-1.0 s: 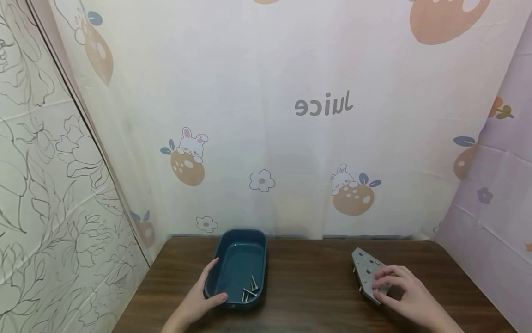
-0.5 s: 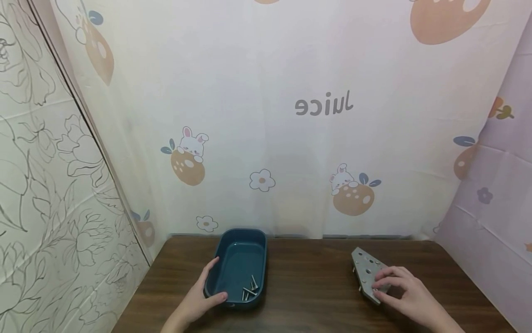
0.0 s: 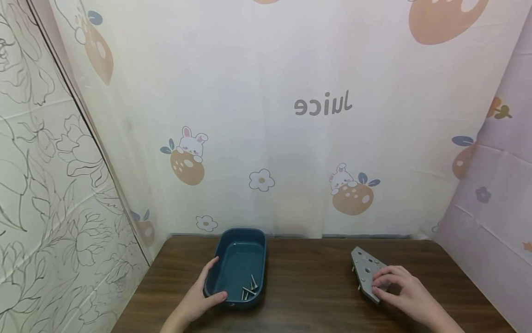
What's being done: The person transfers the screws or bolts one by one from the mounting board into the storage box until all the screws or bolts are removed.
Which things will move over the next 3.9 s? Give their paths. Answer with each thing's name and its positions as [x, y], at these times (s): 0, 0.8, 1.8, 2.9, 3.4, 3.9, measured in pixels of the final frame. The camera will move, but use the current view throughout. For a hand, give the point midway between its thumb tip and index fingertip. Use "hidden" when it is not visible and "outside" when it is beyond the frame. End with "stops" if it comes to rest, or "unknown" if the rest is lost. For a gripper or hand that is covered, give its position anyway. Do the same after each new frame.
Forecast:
small metal screw: [373, 287] [371, 277] [354, 271] [297, 269] [274, 268] [258, 269]
right hand: [384, 293] [381, 284] [366, 278] [305, 273] [282, 272] [266, 273]

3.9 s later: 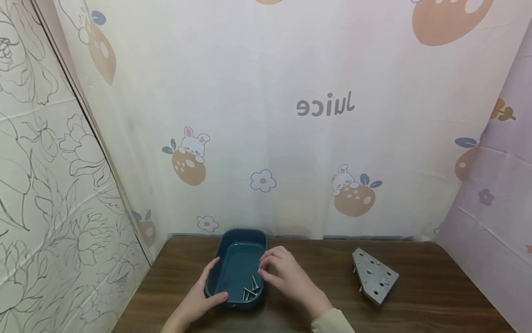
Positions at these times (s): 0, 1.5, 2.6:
small metal screw: [259, 270] [237, 285] [229, 298]
right hand: [267, 274] [244, 289] [252, 290]

